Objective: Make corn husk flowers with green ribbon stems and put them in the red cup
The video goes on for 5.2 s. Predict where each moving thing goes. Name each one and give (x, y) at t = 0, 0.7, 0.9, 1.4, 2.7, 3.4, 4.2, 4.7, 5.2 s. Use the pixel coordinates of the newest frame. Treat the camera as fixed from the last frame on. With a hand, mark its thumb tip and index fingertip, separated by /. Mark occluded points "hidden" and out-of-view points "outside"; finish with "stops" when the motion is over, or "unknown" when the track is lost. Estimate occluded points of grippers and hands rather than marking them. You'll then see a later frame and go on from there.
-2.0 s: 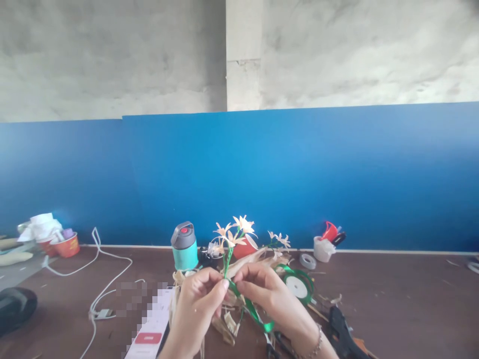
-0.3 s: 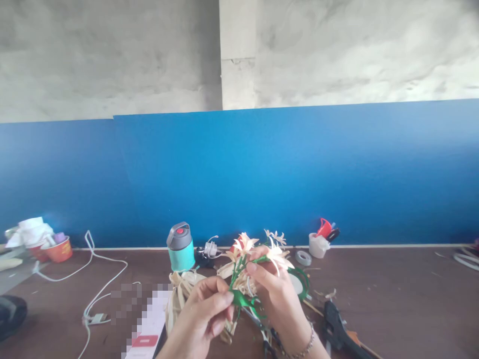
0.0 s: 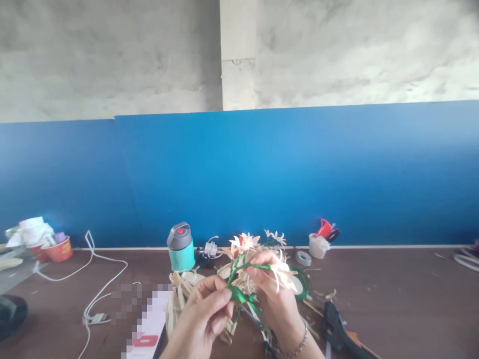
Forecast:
corn husk flower sprig with green stem: (247, 262) (246, 263) (243, 259) (256, 273) (234, 249) (237, 253) (227, 245) (229, 246) (246, 254)
green satin ribbon: (242, 296) (245, 295) (243, 292) (251, 309) (241, 281) (241, 282) (235, 278) (235, 277) (238, 300)
left hand: (232, 289)/(223, 297) (239, 290)/(235, 304) (236, 288)/(231, 302) (239, 298)/(232, 304) (225, 278)/(224, 292) (229, 278)/(228, 291) (224, 272)/(224, 280) (223, 270)/(226, 282) (232, 277)/(229, 292)
right hand: (248, 268)/(254, 266) (252, 271)/(254, 266) (250, 268)/(250, 249) (255, 266)/(254, 267) (256, 260)/(254, 238) (257, 254)/(259, 253) (236, 258)/(227, 259) (230, 271)/(231, 274) (232, 270)/(232, 278)

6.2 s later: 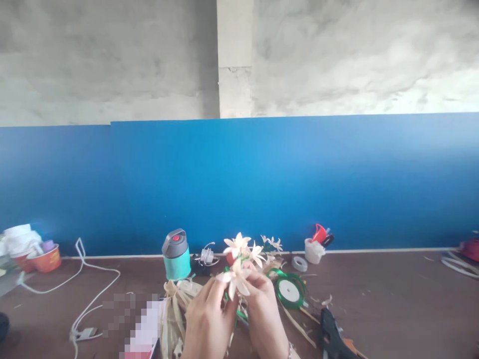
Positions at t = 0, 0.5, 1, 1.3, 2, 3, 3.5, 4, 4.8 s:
corn husk flower sprig with green stem: (239, 263) (229, 255) (232, 256) (245, 254) (228, 244) (243, 258) (244, 259) (242, 256) (226, 249)
green satin ribbon: (242, 313) (241, 312) (241, 322) (241, 314) (237, 291) (244, 299) (241, 307) (239, 310) (235, 295)
left hand: (229, 286)/(235, 286) (237, 288)/(235, 304) (236, 291)/(238, 304) (231, 289)/(235, 291) (226, 273)/(228, 274) (236, 291)/(228, 294) (239, 292)/(227, 304) (233, 284)/(232, 297) (225, 276)/(222, 288)
right hand: (232, 272)/(235, 286) (235, 282)/(236, 286) (231, 281)/(232, 284) (231, 277)/(237, 285) (234, 271)/(226, 267) (233, 276)/(230, 284) (229, 280)/(234, 295) (229, 275)/(230, 284) (227, 285)/(230, 288)

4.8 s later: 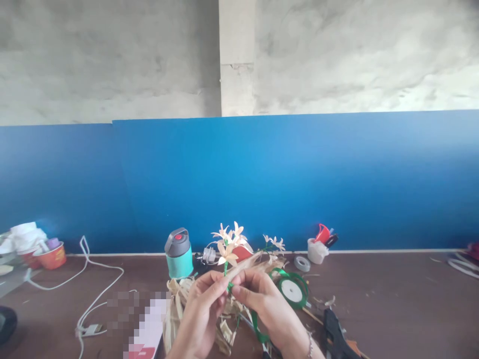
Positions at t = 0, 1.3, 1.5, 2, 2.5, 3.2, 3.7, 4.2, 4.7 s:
corn husk flower sprig with green stem: (228, 249) (244, 257) (241, 253) (223, 249) (220, 247) (243, 256) (240, 253) (225, 247) (248, 259)
green satin ribbon: (238, 295) (243, 309) (246, 310) (240, 291) (239, 298) (242, 310) (241, 302) (231, 290) (245, 304)
left hand: (228, 277)/(224, 288) (233, 290)/(236, 295) (236, 283)/(235, 294) (230, 276)/(227, 288) (230, 276)/(224, 286) (234, 286)/(233, 300) (231, 279)/(231, 289) (225, 274)/(220, 287) (240, 287)/(232, 296)
right hand: (230, 285)/(232, 288) (233, 273)/(237, 288) (233, 275)/(231, 280) (233, 283)/(234, 285) (233, 282)/(233, 286) (233, 275)/(235, 289) (233, 274)/(228, 276) (228, 289)/(237, 293) (236, 280)/(236, 286)

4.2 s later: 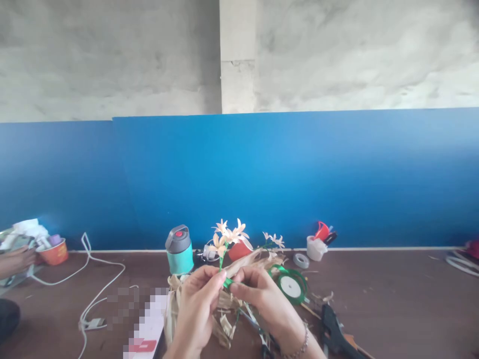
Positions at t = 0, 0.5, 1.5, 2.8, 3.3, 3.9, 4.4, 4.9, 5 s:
corn husk flower sprig with green stem: (225, 243) (247, 255) (250, 255) (231, 245) (252, 258) (254, 269) (249, 262) (227, 259) (229, 261)
green satin ribbon: (231, 285) (245, 299) (245, 304) (232, 289) (246, 308) (245, 300) (245, 305) (246, 310) (247, 311)
left hand: (225, 270)/(220, 283) (240, 282)/(232, 291) (234, 279)/(233, 293) (229, 274)/(223, 284) (241, 290)/(232, 296) (234, 283)/(235, 294) (241, 289)/(232, 297) (237, 296)/(237, 293) (239, 292)/(238, 293)
right hand: (228, 284)/(237, 288) (236, 275)/(236, 281) (231, 271)/(231, 279) (230, 280)/(232, 283) (238, 282)/(235, 284) (231, 271)/(235, 275) (235, 272)/(235, 272) (235, 285)/(236, 295) (234, 282)/(236, 294)

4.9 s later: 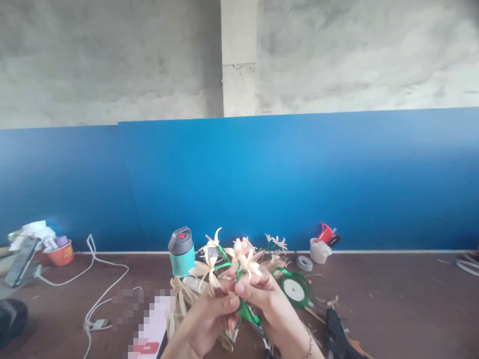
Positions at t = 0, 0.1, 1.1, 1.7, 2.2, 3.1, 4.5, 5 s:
corn husk flower sprig with green stem: (229, 261) (231, 263) (237, 250) (235, 245) (224, 245) (244, 253) (241, 254) (250, 252)
green satin ribbon: (248, 312) (249, 313) (235, 288) (230, 284) (232, 287) (248, 305) (248, 310) (249, 301)
left hand: (239, 298)/(239, 295) (241, 294)/(240, 295) (229, 274)/(225, 287) (222, 269)/(220, 280) (221, 268)/(218, 280) (243, 286)/(235, 296) (242, 293)/(232, 298) (239, 287)/(236, 302)
right hand: (236, 287)/(238, 297) (236, 284)/(237, 296) (234, 281)/(236, 281) (230, 285)/(238, 292) (230, 289)/(231, 302) (236, 277)/(235, 280) (241, 280)/(237, 284) (236, 276)/(238, 286)

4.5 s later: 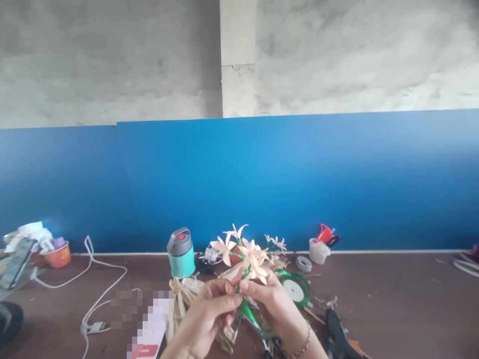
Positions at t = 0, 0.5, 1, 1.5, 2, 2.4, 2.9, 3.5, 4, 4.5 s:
corn husk flower sprig with green stem: (241, 255) (250, 253) (258, 255) (253, 252) (257, 260) (260, 258) (243, 247) (228, 235) (221, 235) (244, 250)
green satin ribbon: (248, 311) (249, 302) (249, 298) (247, 297) (247, 314) (248, 303) (245, 305) (237, 284) (231, 287) (250, 307)
left hand: (242, 294)/(232, 299) (239, 288)/(236, 303) (234, 288)/(241, 282) (237, 283)/(238, 291) (243, 297)/(233, 308) (230, 291)/(235, 296) (233, 282)/(231, 295) (227, 276)/(227, 286) (222, 275)/(220, 283) (238, 290)/(231, 298)
right hand: (241, 281)/(237, 285) (236, 277)/(238, 287) (239, 273)/(244, 286) (237, 278)/(239, 281) (237, 284)/(239, 287) (236, 276)/(240, 281) (234, 280)/(233, 279) (239, 271)/(236, 278) (232, 288)/(238, 291) (240, 280)/(234, 279)

